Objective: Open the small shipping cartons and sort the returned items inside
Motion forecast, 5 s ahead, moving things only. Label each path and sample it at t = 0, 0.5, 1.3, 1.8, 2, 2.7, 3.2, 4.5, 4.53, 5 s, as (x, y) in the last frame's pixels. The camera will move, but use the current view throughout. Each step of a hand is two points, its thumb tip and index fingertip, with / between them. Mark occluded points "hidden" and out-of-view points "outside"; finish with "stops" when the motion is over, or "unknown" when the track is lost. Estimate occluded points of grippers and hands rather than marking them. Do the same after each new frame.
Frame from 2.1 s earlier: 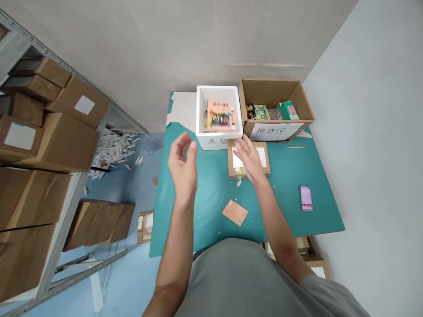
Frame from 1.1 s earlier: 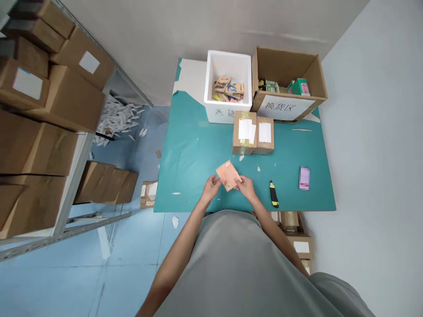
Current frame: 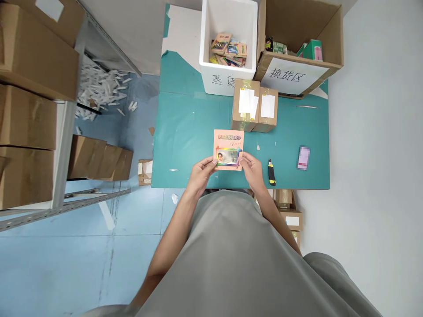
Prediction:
peach picture book with rainbow-framed illustration: (228, 150) (229, 146) (225, 149) (233, 153) (232, 152) (232, 156) (226, 155) (229, 162) stops
left hand: (218, 159)/(219, 158) (227, 161)/(226, 156) (222, 158)/(222, 158) (224, 159)/(217, 152) (225, 162)/(221, 163) (226, 163)/(223, 156) (223, 162)/(217, 158) (216, 159)/(216, 159) (216, 160)/(216, 158) (216, 156)/(215, 163)
right hand: (237, 156)/(232, 152) (227, 158)/(228, 149) (234, 156)/(233, 148) (241, 157)/(236, 153) (240, 156)/(237, 150) (238, 158)/(235, 154) (235, 158)/(238, 148) (241, 159)/(240, 154) (241, 159)/(239, 155) (242, 158)/(236, 167)

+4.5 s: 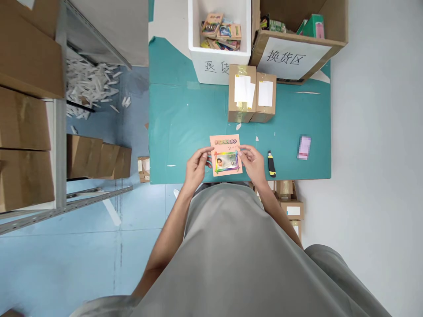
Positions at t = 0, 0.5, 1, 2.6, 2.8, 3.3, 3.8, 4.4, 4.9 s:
peach picture book with rainbow-framed illustration: (226, 155) (226, 152) (221, 163) (231, 35) stops
long shipping carton with yellow tape: (242, 92) (242, 92) (242, 92) hidden (220, 132) (216, 149) (221, 144) (222, 148) (222, 154)
left hand: (212, 153)/(212, 151) (211, 149)/(212, 157) (218, 163)/(213, 160) (200, 158)/(194, 150) (209, 162)/(206, 154) (204, 168)/(200, 159) (202, 157)/(201, 152) (205, 165)/(203, 157) (199, 153)/(197, 152)
right hand: (238, 151)/(236, 147) (239, 150)/(233, 159) (228, 162)/(229, 157) unknown

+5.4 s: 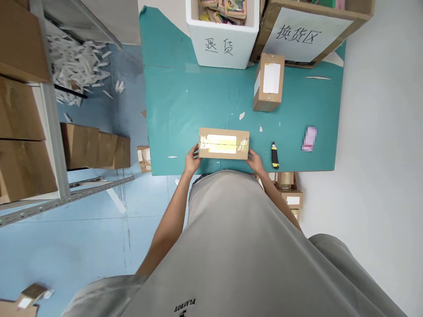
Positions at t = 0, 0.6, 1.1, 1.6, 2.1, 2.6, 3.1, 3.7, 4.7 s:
long shipping carton with yellow tape: (224, 144) (225, 143) (225, 145) (225, 144) (225, 152) (246, 154) (244, 156) (232, 152) (213, 153)
left hand: (204, 153)/(201, 144) (204, 146)/(205, 148) (205, 162)/(206, 157) (200, 144)/(199, 142) (202, 154)/(201, 152) (257, 180)/(262, 168) (250, 181)/(252, 166) (213, 158)/(213, 153) (189, 153)/(189, 152)
right hand: (241, 155)/(243, 148) (243, 148)/(241, 149) (245, 160)/(241, 155) (249, 142)/(247, 141) (246, 155)/(247, 154) (268, 154)/(265, 155) (257, 159)/(265, 153) (254, 153)/(256, 150) (211, 169)/(215, 151)

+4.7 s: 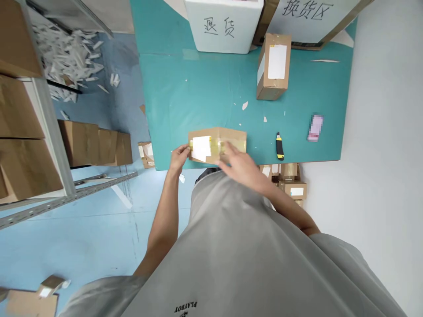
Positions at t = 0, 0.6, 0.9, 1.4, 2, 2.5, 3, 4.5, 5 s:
long shipping carton with yellow tape: (217, 145) (251, 143) (256, 148) (236, 129) (233, 128) (231, 135) stops
black and yellow utility knife: (280, 146) (280, 146) (280, 146) (280, 146) (280, 146) (280, 146) hidden (274, 130) (226, 135)
left hand: (191, 146)/(191, 145) (255, 157)/(258, 147) (270, 167)/(273, 154) (208, 133)/(203, 119) (212, 148)/(211, 140) (207, 133)/(205, 130) (248, 100)/(247, 84) (219, 139)/(213, 128) (219, 141)/(216, 128)
right hand: (216, 161)/(218, 142) (276, 140)/(272, 146) (277, 143)/(273, 152) (254, 136)/(258, 134) (255, 144)/(254, 138) (253, 132)/(253, 129) (255, 86)/(280, 75) (267, 120)/(267, 120) (220, 135)/(221, 133)

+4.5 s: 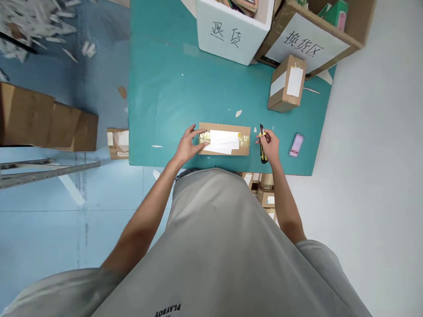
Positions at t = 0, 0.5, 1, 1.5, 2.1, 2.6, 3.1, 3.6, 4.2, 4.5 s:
long shipping carton with yellow tape: (224, 140) (224, 140) (224, 140) (224, 140) (223, 139) (212, 140) (215, 135) (232, 141) stops
black and yellow utility knife: (263, 144) (212, 140) (214, 140) (225, 139) (273, 143) (267, 139) (253, 152) (238, 151) (218, 149) (217, 150)
left hand: (210, 143)/(205, 131) (209, 145)/(208, 131) (210, 146)/(209, 132) (209, 145)/(208, 131) (208, 142)/(204, 129) (191, 138)/(185, 127) (188, 141)/(180, 128) (211, 134)/(212, 127) (221, 133)/(219, 126) (221, 133)/(220, 126)
right hand: (259, 133)/(258, 132) (212, 140)/(213, 138) (210, 140)/(211, 138) (209, 139)/(208, 141) (258, 144)/(253, 144) (258, 136)/(256, 138) (240, 144)/(242, 145) unknown

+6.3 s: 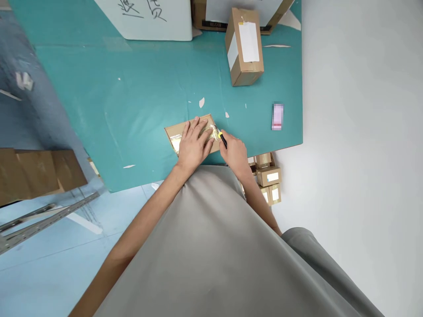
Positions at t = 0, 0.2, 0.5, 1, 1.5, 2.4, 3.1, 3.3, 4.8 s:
long shipping carton with yellow tape: (193, 137) (193, 137) (194, 138) (180, 145) (184, 145) (203, 144) (203, 143) (203, 144) (206, 141)
black and yellow utility knife: (223, 138) (219, 135) (223, 144) (228, 140) (222, 145) (195, 147) (249, 132) (250, 133) hidden
left hand: (216, 140)/(216, 129) (217, 140)/(217, 129) (216, 140)/(217, 129) (189, 151)/(189, 136) (165, 160)/(156, 145) (186, 156)/(180, 142) (184, 155)/(179, 142) (184, 154)/(179, 142) (186, 136)/(185, 130)
right hand: (221, 139)/(219, 130) (218, 138)/(219, 130) (224, 150)/(224, 142) (222, 136)/(222, 136) (217, 137)/(222, 145) (190, 149)/(190, 147) (230, 139)/(229, 140) (245, 137)/(239, 137) unknown

